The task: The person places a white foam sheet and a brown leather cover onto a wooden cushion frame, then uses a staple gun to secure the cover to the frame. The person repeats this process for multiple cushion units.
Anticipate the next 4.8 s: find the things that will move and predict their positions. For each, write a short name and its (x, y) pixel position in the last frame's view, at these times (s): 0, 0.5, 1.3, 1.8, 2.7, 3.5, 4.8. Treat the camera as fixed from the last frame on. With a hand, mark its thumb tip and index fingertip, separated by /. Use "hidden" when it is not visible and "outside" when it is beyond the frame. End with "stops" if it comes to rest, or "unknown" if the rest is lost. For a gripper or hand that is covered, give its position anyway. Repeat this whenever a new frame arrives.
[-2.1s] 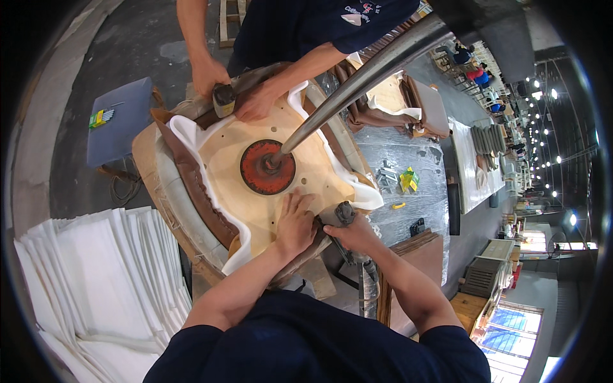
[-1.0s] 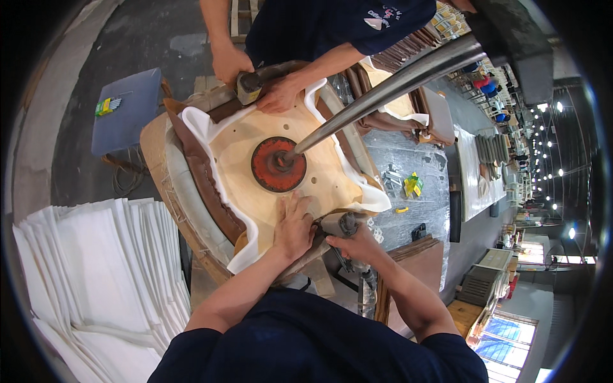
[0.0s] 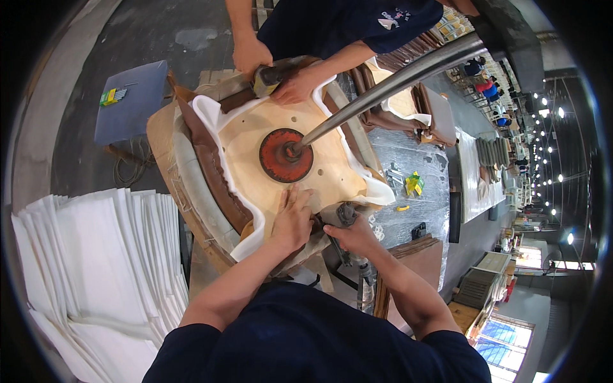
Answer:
grey pneumatic staple gun: (340, 217) (337, 220) (335, 222) (365, 259) (384, 226) stops
plywood seat cushion with brown leather cover: (285, 160) (286, 160) (285, 160) (291, 163) (302, 164) (304, 167) (310, 161)
rotating cushion mold on wooden base: (278, 169) (278, 169) (278, 169) (279, 169) (288, 167) (293, 169) (288, 164)
left hand: (311, 221)/(308, 218) (309, 217)/(308, 210) (307, 224)/(307, 197) (317, 251)/(318, 222) (294, 256)/(301, 229) (316, 251)/(311, 231) (309, 244)/(308, 229)
right hand: (325, 227)/(330, 224) (321, 231)/(326, 228) (316, 233)/(321, 232) (347, 262)/(357, 246) (382, 219)/(383, 219) (386, 177)/(381, 175) (376, 179)/(381, 172)

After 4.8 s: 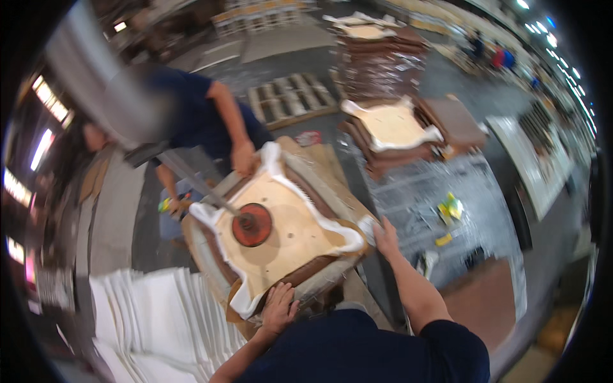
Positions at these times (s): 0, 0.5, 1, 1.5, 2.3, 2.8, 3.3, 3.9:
plywood seat cushion with brown leather cover: (273, 232) (269, 232) (383, 131) stops
rotating cushion mold on wooden base: (278, 237) (289, 235) (302, 229) (298, 232) (275, 239) (267, 237) stops
brown leather sheet with tan backing: (482, 302) (482, 302) (482, 302) (487, 315) (502, 325) (517, 298) (490, 271) (467, 292)
left hand: (300, 299)/(294, 286) (302, 304)/(307, 288) (323, 299)/(318, 273) (325, 294)/(312, 272) (355, 253)/(341, 232) (361, 257)/(356, 236) (357, 271)/(356, 250) (339, 296)/(333, 270)
right hand: (374, 225)/(384, 215) (409, 314)/(410, 314) (471, 288)/(475, 291) (473, 284)/(474, 285) (522, 303)/(522, 308) (559, 304)/(562, 302) (574, 268)/(574, 258) (527, 255)/(524, 247)

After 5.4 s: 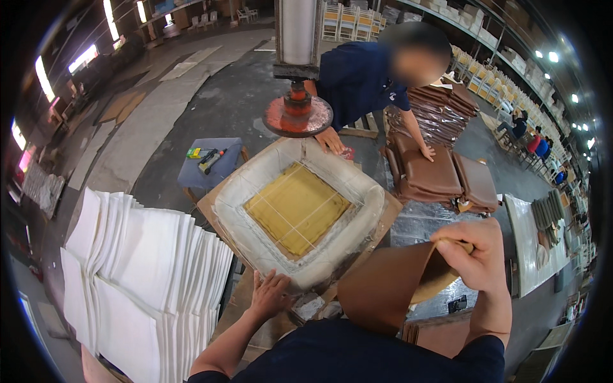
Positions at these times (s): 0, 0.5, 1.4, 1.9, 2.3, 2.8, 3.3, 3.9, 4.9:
brown leather sheet with tan backing: (397, 282) (374, 266) (299, 219) (297, 212) (298, 213) (297, 213) (287, 218) (291, 206) (291, 206)
left hand: (291, 297)/(289, 275) (333, 296)/(326, 268) (219, 188)/(226, 189) (225, 202)/(211, 198) (221, 245)/(222, 246) (225, 245)/(227, 246) (227, 251)/(228, 259) (163, 333)/(143, 332) (144, 331)/(129, 321)
right hand: (440, 243)/(436, 238) (417, 224)/(414, 210) (362, 138)/(361, 136) (368, 166)/(374, 150) (375, 239)/(380, 240) (382, 236)/(382, 237) (350, 220)/(351, 213) (251, 272)/(253, 269) (263, 273)/(265, 269)

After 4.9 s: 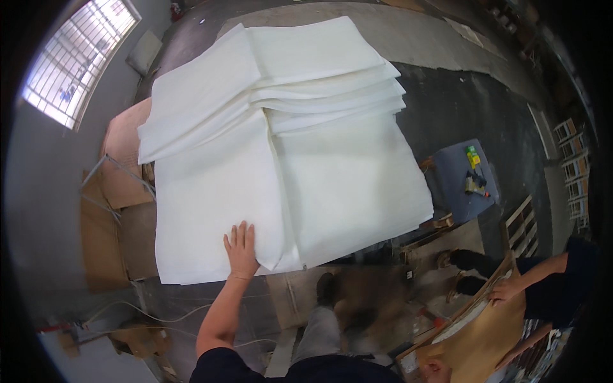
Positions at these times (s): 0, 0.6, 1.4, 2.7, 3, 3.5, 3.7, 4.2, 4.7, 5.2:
brown leather sheet with tan backing: (479, 340) (479, 340) (479, 340) (479, 340) (479, 340) (479, 340) (479, 340) (479, 340) (474, 344) (468, 348)
plywood seat board with white foam sheet: (216, 196) (182, 153) hidden (506, 371) (503, 366) (507, 374) (500, 370) (484, 357) (482, 356) (478, 354)
left hand: (254, 246)/(249, 220) (150, 103)/(152, 92) unknown
right hand: (422, 364)/(424, 361) (425, 359)/(422, 361) (353, 256)/(362, 228) outside outside/(481, 380) outside outside outside outside outside

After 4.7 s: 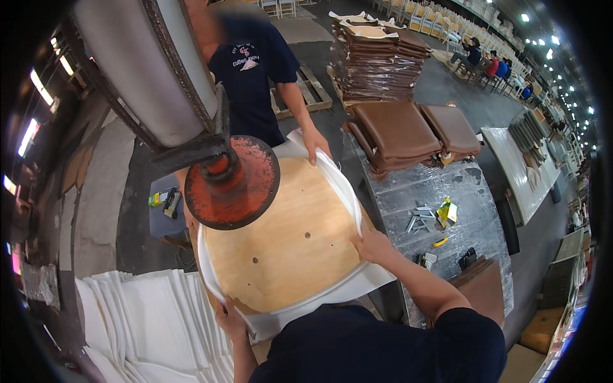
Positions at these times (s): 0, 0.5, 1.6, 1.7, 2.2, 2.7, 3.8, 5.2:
brown leather sheet with tan backing: (268, 247) (276, 243) (283, 239) (286, 240) (280, 237) (280, 238) (283, 234) (280, 244)
left hand: (227, 297)/(223, 290) (237, 300)/(225, 292) (215, 283)/(217, 286) (219, 281)/(220, 287) (214, 286)/(219, 291) (214, 286)/(217, 291) (217, 283)/(221, 291) (222, 284)/(222, 293)
right hand: (350, 235)/(363, 216) (355, 244)/(363, 228) (362, 224)/(360, 225) (365, 223)/(366, 222) (358, 219)/(362, 222) (358, 219)/(361, 219) (365, 218)/(367, 221) (358, 224)/(364, 229)

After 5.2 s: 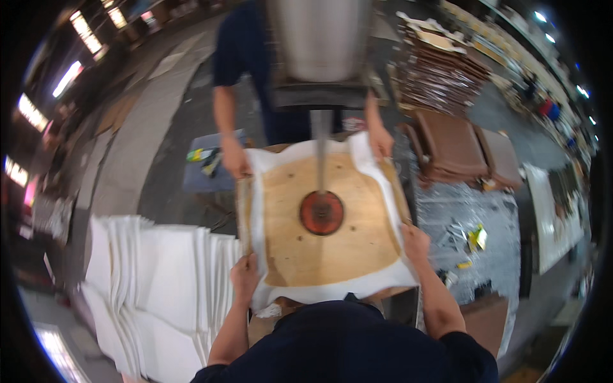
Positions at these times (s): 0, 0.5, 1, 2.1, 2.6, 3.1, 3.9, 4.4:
brown leather sheet with tan backing: (326, 225) (332, 221) (329, 219) (328, 220) (323, 219) (329, 222) (311, 216) (311, 216)
left hand: (254, 252)/(251, 261) (245, 277)/(247, 284) (296, 238)/(292, 221) (292, 287)/(308, 300) (292, 278)/(307, 291) (281, 271)/(294, 281) (347, 294)/(337, 300) (375, 294)/(375, 296)
right hand: (403, 224)/(406, 231) (403, 227)/(409, 235) (353, 231)/(353, 214) (405, 263)/(396, 271) (402, 251)/(397, 262) (403, 262)/(398, 272) (438, 288)/(444, 287) (439, 287)/(447, 285)

